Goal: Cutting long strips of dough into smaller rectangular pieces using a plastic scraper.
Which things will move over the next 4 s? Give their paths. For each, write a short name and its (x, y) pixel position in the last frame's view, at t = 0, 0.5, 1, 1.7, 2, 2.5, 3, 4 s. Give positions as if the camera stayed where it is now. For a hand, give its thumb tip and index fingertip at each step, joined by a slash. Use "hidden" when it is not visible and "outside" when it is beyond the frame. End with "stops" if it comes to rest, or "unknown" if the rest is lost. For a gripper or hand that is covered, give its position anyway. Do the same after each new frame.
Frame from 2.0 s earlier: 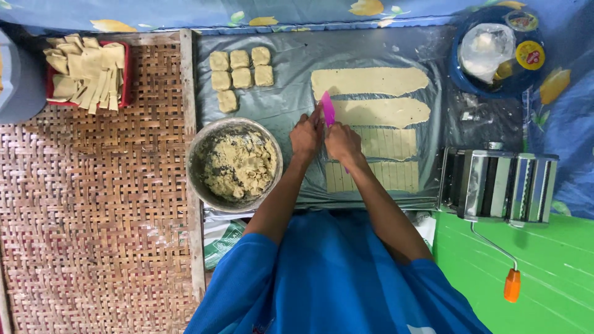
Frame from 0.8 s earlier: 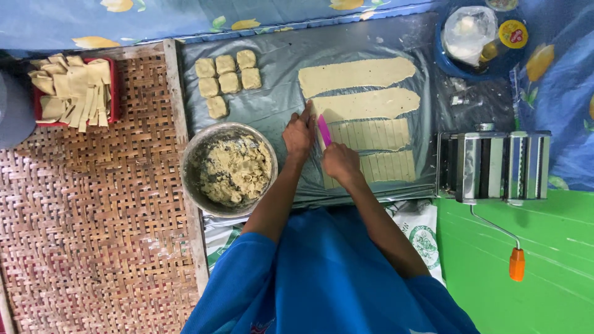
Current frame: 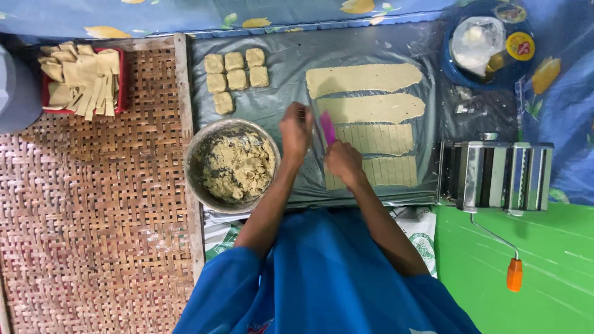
pink plastic knife: (329, 130) (342, 115) (333, 112) (331, 109) (330, 110) (330, 107) (335, 126) (332, 118)
left hand: (311, 113)/(308, 111) (238, 167)/(239, 163) (303, 136)/(307, 129) (323, 116)/(320, 98) (323, 117)/(323, 101) (324, 116)/(324, 101) (324, 118)/(323, 101) (323, 120)/(319, 100)
right hand: (329, 149)/(331, 159) (342, 127)/(340, 139) (334, 124)/(336, 133) (334, 128)/(337, 133) (333, 129)/(337, 132) (326, 131)/(331, 133) (338, 141)/(336, 151) (333, 138)/(332, 148)

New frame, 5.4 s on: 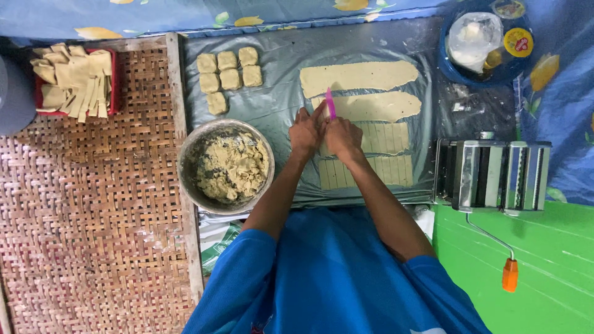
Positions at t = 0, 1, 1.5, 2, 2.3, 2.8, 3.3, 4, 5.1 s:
pink plastic knife: (331, 106) (341, 133) (333, 113) (340, 108) (340, 108) (339, 107) (340, 117) (346, 131) (346, 108)
right hand: (329, 123)/(333, 132) (341, 154)/(347, 161) (334, 131)/(333, 143) (339, 123)/(346, 130) (339, 123)/(345, 131) (338, 122)/(344, 131) (339, 136)/(344, 145) (345, 149)/(350, 158) (347, 124)/(351, 134)

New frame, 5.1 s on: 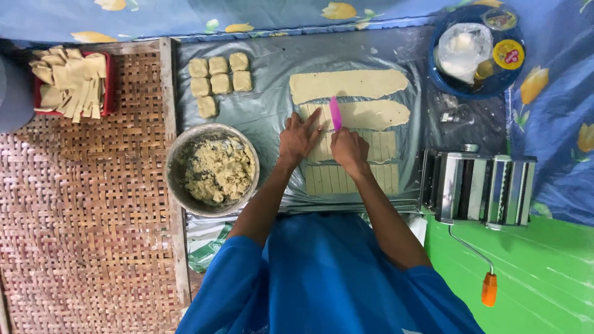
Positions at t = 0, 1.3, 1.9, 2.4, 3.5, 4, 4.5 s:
pink plastic knife: (336, 115) (336, 117) (343, 136) (336, 114) (344, 114) (347, 128) (348, 136)
left hand: (320, 129)/(318, 110) (319, 126)/(307, 104) (321, 126)/(308, 104) (321, 129)/(306, 106) (317, 131)/(303, 105) (321, 132)/(314, 110) (333, 132)/(338, 114)
right hand: (336, 131)/(341, 140) (334, 140)/(338, 147) (341, 155)/(346, 166) (335, 133)/(338, 141) (342, 133)/(345, 142) (345, 147)/(348, 159) (346, 155)/(350, 164)

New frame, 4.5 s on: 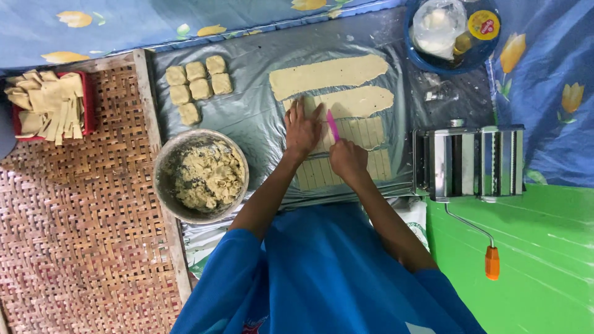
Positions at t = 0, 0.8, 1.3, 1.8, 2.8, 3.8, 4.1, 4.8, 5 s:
pink plastic knife: (333, 127) (329, 113) (334, 108) (332, 107) (339, 129) (337, 104) (338, 104) (339, 114) (343, 122)
left hand: (318, 125)/(321, 107) (323, 128)/(322, 111) (325, 127)/(325, 107) (326, 127)/(325, 108) (326, 127)/(324, 109) (328, 128)/(328, 108) stops
right hand: (334, 146)/(339, 155) (329, 125)/(332, 139) (336, 126)/(342, 135) (333, 126)/(340, 133) (337, 147)/(345, 157) (337, 118)/(346, 128) (340, 121)/(347, 130) (337, 132)/(345, 140) (341, 140)/(348, 149)

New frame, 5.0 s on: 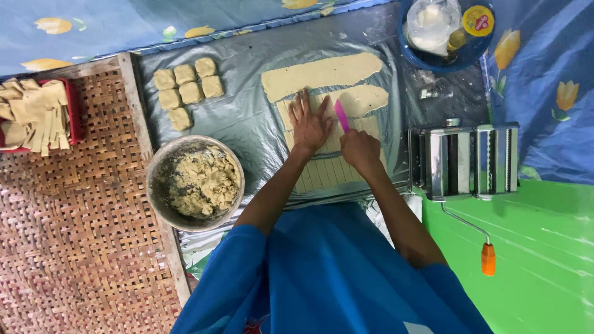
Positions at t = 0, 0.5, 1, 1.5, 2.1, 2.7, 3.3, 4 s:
pink plastic knife: (343, 118) (346, 126) (335, 100) (344, 109) (338, 100) (337, 100) (335, 101) (345, 117)
right hand: (341, 136)/(348, 144) (346, 143)/(353, 151) (334, 117)/(342, 124) (346, 120)/(347, 140) (339, 115)/(347, 124) (339, 115)/(346, 124) (335, 119)/(340, 127) (346, 135)/(352, 144)

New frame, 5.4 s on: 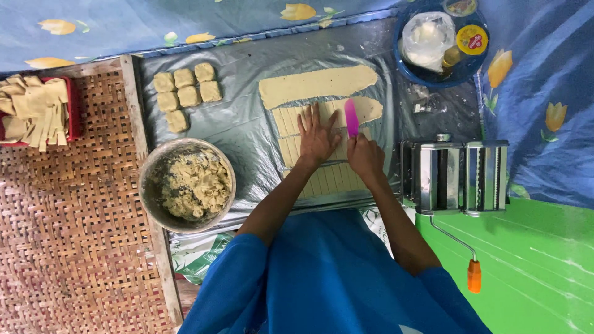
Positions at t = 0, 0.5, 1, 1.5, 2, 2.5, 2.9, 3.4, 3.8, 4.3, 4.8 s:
pink plastic knife: (352, 119) (347, 112) (345, 111) (350, 122) (354, 134) (356, 135) (354, 127) (350, 123) (346, 106) (342, 110) (349, 132)
right hand: (353, 135)/(356, 145) (347, 130)/(353, 138) (346, 129)/(352, 137) (351, 139)/(355, 149) (356, 150)/(362, 162) (358, 153)/(364, 163) (355, 142)/(361, 155) (350, 141)/(356, 150) (346, 123)/(352, 131) (345, 124)/(352, 134) (351, 147)/(358, 157)

